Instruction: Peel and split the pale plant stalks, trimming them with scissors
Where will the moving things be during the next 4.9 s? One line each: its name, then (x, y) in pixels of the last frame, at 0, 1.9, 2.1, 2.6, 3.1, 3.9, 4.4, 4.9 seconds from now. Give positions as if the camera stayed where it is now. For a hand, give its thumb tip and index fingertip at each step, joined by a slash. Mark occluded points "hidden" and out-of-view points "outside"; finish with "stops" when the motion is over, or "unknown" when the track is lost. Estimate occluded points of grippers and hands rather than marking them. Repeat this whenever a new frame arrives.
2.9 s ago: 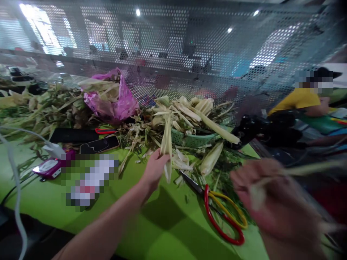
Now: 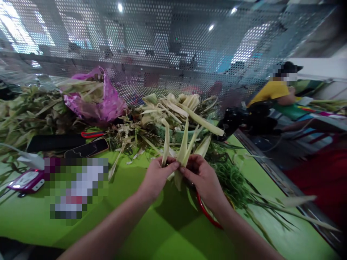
pale corn husk bundle: (181, 156) (149, 140) (160, 143) (157, 144) (177, 158) (184, 160) (188, 164) (161, 149)
long pale husk strip: (189, 150) hidden (214, 147) (192, 155) (180, 160) hidden hidden hidden
left hand: (181, 163)/(178, 164) (159, 145)/(159, 148) (168, 153)/(166, 156) (165, 150)/(171, 150) (178, 157)/(185, 163) (178, 158)/(189, 159) (190, 173)/(194, 161) (166, 148)/(172, 152)

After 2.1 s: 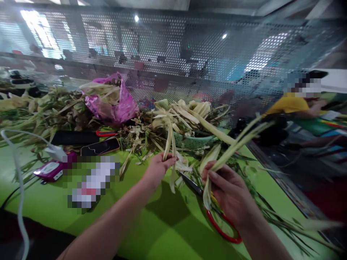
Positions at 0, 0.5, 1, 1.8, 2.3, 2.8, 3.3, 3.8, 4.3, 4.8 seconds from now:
pale corn husk bundle: (170, 147) (168, 148) (187, 163) (194, 166) (199, 171) (172, 153) (163, 152) (161, 151) (165, 157) (162, 156)
long pale husk strip: (227, 155) (203, 162) (190, 165) hidden hidden hidden hidden hidden hidden hidden
left hand: (178, 158)/(176, 160) (176, 154)/(181, 155) (188, 163)/(195, 169) (189, 163)/(200, 166) (200, 179)/(205, 168) (178, 153)/(184, 157) (166, 147)/(170, 150) (165, 147)/(169, 151) (168, 150)/(173, 152) (163, 148)/(168, 150)
right hand: (209, 172)/(208, 165) (196, 171)/(193, 168) (186, 177)/(188, 171) (187, 178)/(190, 174) (189, 179)/(190, 176) (182, 181)/(180, 175) (180, 183)/(178, 188) (178, 184)/(177, 177) (182, 182)/(180, 183) (181, 183)/(180, 185)

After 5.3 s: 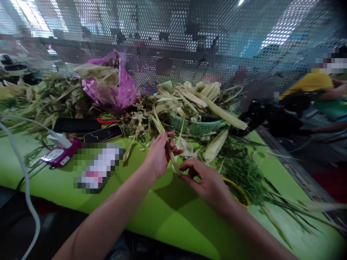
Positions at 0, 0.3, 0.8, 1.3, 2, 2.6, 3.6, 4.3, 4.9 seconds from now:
pale corn husk bundle: (166, 142) (169, 137) (206, 154) (209, 153) (170, 128) (166, 128) (185, 135) (191, 141) (191, 143)
red and yellow handled scissors: (232, 190) (232, 190) (232, 190) (232, 190) (216, 187) (175, 154) (174, 164) stops
thin green stem: hidden hidden hidden hidden hidden hidden (212, 184) (208, 176) (205, 181)
left hand: (168, 133)/(174, 135) (174, 134)/(179, 140) (203, 162)/(198, 172) (201, 164)/(198, 167) (172, 131)/(172, 140) (169, 131)/(168, 140) (185, 143)/(187, 151) (188, 149)/(191, 158) (188, 148)/(191, 155)
right hand: (183, 175)/(182, 169) (182, 175)/(184, 169) (203, 156)/(199, 151) (206, 156)/(204, 156) (231, 200)/(219, 180) (188, 158)/(185, 151) (216, 163)/(219, 163) (212, 160)/(216, 161) (204, 158)/(209, 159)

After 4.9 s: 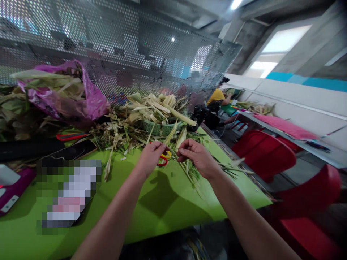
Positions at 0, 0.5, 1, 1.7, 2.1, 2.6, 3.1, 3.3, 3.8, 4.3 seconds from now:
pale corn husk bundle: (168, 140) (170, 143) (167, 140) (171, 143) (169, 159) (174, 143) (175, 157) (184, 153) (171, 146) (183, 153)
thin green stem: (183, 166) (185, 170) (185, 170) (185, 169) (187, 173) (186, 169) (188, 172) (190, 172) (190, 175) (193, 178)
left hand: (166, 144)/(169, 150) (170, 147)/(173, 154) (167, 146)/(168, 151) (170, 148)/(174, 154) (169, 160)/(170, 168) (172, 146)/(172, 153) (175, 161)/(175, 167) (181, 155)/(182, 164) (167, 147)/(165, 154) (178, 157)/(178, 163)
right hand: (179, 149)/(182, 149) (176, 150)/(175, 151) (177, 150)/(177, 151) (176, 146)/(174, 148) (179, 155)/(178, 158) (177, 150)/(177, 152) (177, 154)/(177, 156) (181, 152)/(182, 154) (173, 152)/(171, 153) (178, 151)/(179, 154)

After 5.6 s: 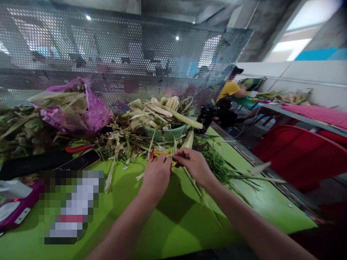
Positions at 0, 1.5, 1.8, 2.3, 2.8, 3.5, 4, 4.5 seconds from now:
pale corn husk bundle: (165, 162) (181, 182) (173, 177) (169, 179) (171, 185) (172, 189) (177, 189) (177, 186)
thin green stem: (200, 191) (199, 186) (200, 186) (201, 189) (204, 196) (205, 199) (207, 198) (204, 194)
left hand: (169, 164)/(170, 164) (176, 164)/(175, 166) (176, 161)/(171, 163) (171, 158)/(168, 161) (174, 163)/(171, 163) (175, 168)/(176, 165) (180, 165)/(176, 165) (177, 163)/(174, 163)
right hand: (173, 156)/(174, 157) (181, 157)/(182, 157) (178, 160)/(178, 161) (177, 163)/(176, 163) (180, 163)/(176, 162) stops

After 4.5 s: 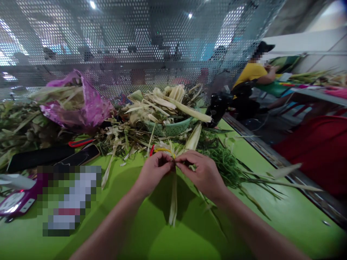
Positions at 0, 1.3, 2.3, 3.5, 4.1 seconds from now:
pale corn husk bundle: (174, 189) (173, 188) (168, 185) (171, 176) (168, 178)
left hand: (176, 163)/(172, 162) (171, 165)/(171, 161) (172, 162)/(176, 161) (172, 157)/(168, 156) (170, 156)/(166, 156)

